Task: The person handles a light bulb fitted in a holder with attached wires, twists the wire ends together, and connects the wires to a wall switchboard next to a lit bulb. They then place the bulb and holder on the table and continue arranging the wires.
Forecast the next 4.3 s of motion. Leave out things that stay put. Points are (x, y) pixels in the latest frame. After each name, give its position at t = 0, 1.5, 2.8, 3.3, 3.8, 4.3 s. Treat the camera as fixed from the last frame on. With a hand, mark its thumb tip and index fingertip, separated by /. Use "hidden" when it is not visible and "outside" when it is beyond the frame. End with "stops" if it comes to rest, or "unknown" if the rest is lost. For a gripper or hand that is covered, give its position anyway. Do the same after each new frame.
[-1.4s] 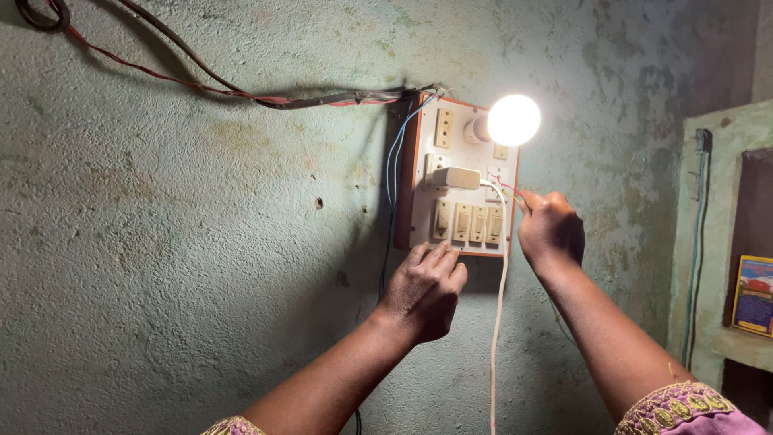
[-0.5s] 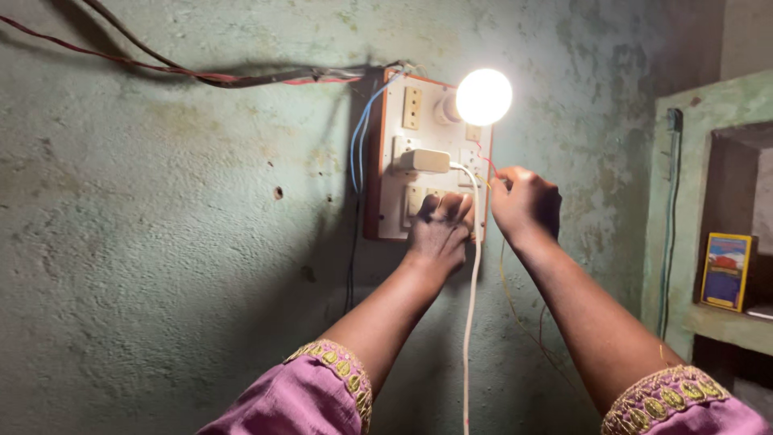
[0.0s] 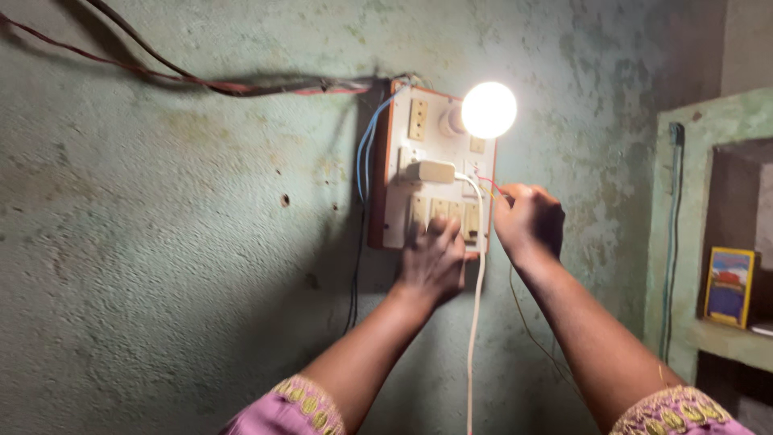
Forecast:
red and yellow wire pair: (517, 292) (565, 316) (569, 346) (563, 343) (543, 340) (536, 337)
left hand: (475, 254)/(457, 235) (455, 312)/(435, 330) (579, 250)/(571, 244) (557, 233)/(550, 234) (554, 239)/(550, 241) (541, 238)/(538, 239)
right hand: (504, 194)/(502, 187) (554, 192)/(557, 193) (584, 217)/(587, 224) (574, 248)/(574, 240) (576, 252)/(565, 243) (552, 260)/(553, 247)

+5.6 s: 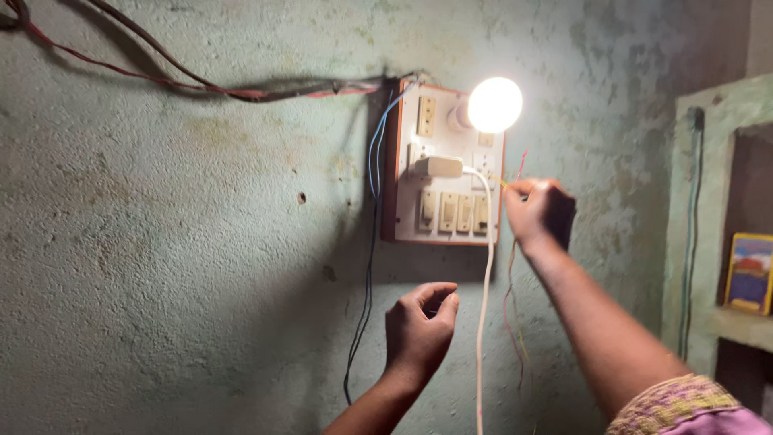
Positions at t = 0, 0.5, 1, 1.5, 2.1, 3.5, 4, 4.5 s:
red and yellow wire pair: (511, 284) (485, 284) (491, 299) (488, 307) (474, 312) (445, 328) (459, 342) (454, 373)
left hand: (453, 300)/(453, 290) outside/(464, 414) (449, 432)/(462, 429) outside (456, 411)/(450, 410) (413, 316)/(413, 322) (405, 320)/(403, 325) (373, 341)/(386, 345)
right hand: (510, 178)/(512, 183) (505, 170)/(508, 178) (522, 186)/(525, 196) (530, 196)/(534, 203) (536, 200)/(539, 206) unknown

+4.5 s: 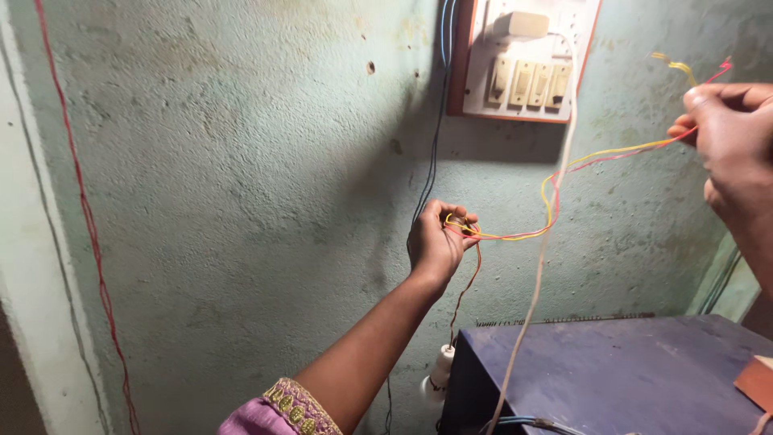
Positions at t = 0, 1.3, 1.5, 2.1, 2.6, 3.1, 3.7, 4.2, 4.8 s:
white light bulb in holder: (437, 379) (497, 411) (512, 422) (509, 387) (528, 343) (565, 354) (591, 373) (620, 393) (615, 391)
red and yellow wire pair: (519, 237) (570, 196) (586, 177) (473, 175) (480, 216) (497, 260) (544, 293) (563, 297) (590, 280)
left hand: (448, 207)/(459, 211) (597, 116)/(602, 104) (624, 105)/(628, 89) (539, 112)/(536, 105) (522, 239)/(522, 244) (580, 327)/(551, 325) (592, 336)/(575, 340) (585, 348)/(594, 371) (555, 338)/(561, 346)
right hand: (695, 92)/(697, 96) (558, 315)/(560, 314) (550, 312)/(552, 309) (569, 302)/(558, 297) (607, 304)/(610, 314) (638, 340)/(636, 335) (651, 305)/(649, 305) (651, 284)/(649, 279) (694, 226)/(694, 216)

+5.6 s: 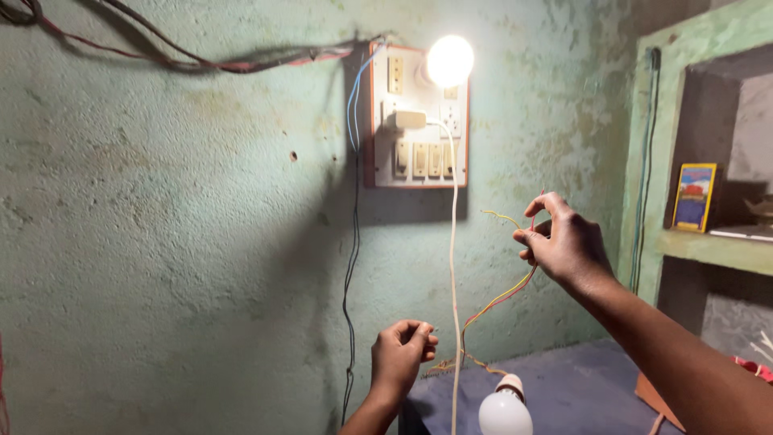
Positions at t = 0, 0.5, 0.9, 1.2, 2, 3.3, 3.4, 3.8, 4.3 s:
red and yellow wire pair: (478, 314) (465, 278) (452, 241) (440, 229) (442, 230) (442, 232) (440, 232) (436, 233) (430, 234)
left hand: (425, 322)/(430, 329) (433, 236)/(431, 239) (410, 239)/(410, 240) (393, 242)/(394, 245) (393, 250)/(395, 250) (409, 210)/(406, 172) (409, 207)/(409, 168) (415, 208)/(417, 172) (420, 209)/(419, 177)
right hand: (520, 232)/(533, 220) (503, 176)/(516, 179) (483, 144)/(491, 148) (459, 132)/(468, 134) (457, 139)/(464, 138) (449, 137)/(459, 136) (449, 137)/(459, 136) (447, 134)/(456, 135) (454, 131)/(459, 136)

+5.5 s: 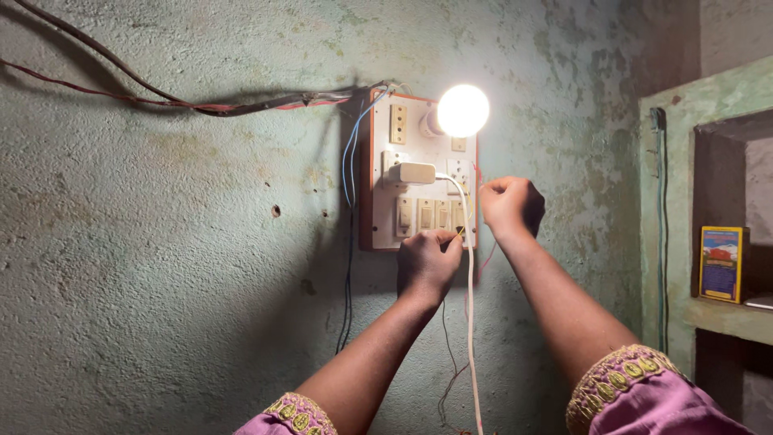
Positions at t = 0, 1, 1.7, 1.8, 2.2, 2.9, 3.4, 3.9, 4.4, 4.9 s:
red and yellow wire pair: (455, 308) (453, 308) (449, 309) (449, 309) (451, 310) (446, 307) (444, 307) (441, 308) (439, 306) (438, 322)
left hand: (460, 237)/(458, 237) (453, 238)/(451, 235) (447, 240)/(445, 237) (446, 239)/(445, 238) (453, 242)/(452, 239) (433, 233)/(434, 232) (435, 234)/(435, 233) (444, 243)/(446, 238) (439, 248)/(438, 243) (431, 270)/(426, 256)
right hand: (485, 188)/(485, 192) (477, 193)/(476, 191) (475, 189)/(469, 183) (474, 190)/(469, 184) (472, 194)/(468, 182) (467, 187)/(468, 179) (451, 187)/(455, 190) (466, 187)/(467, 180) (489, 202)/(491, 193) (466, 247)/(459, 225)

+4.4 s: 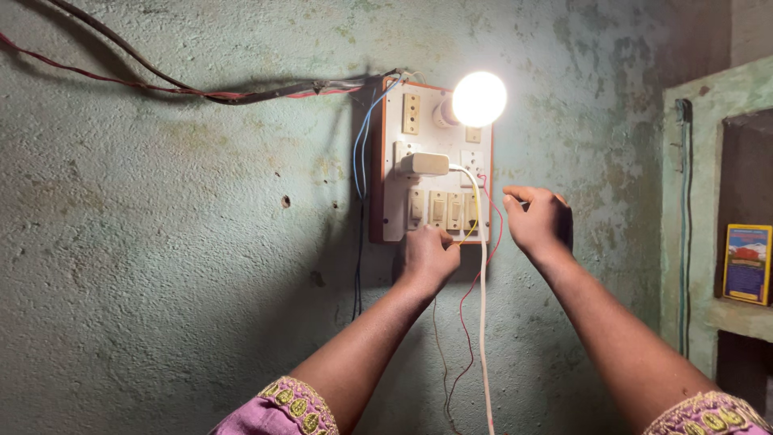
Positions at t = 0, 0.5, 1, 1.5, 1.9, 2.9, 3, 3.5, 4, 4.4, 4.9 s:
red and yellow wire pair: (452, 306) (451, 322) (452, 334) stops
left hand: (454, 246)/(453, 241) (446, 269)/(441, 254) (425, 286)/(416, 269) (449, 338)/(439, 312) (490, 389)/(474, 349) outside outside outside outside outside outside
right hand: (507, 200)/(509, 191) (482, 246)/(475, 223) (481, 252)/(469, 228) (529, 287)/(511, 258) (555, 365)/(530, 331) outside outside outside outside outside outside

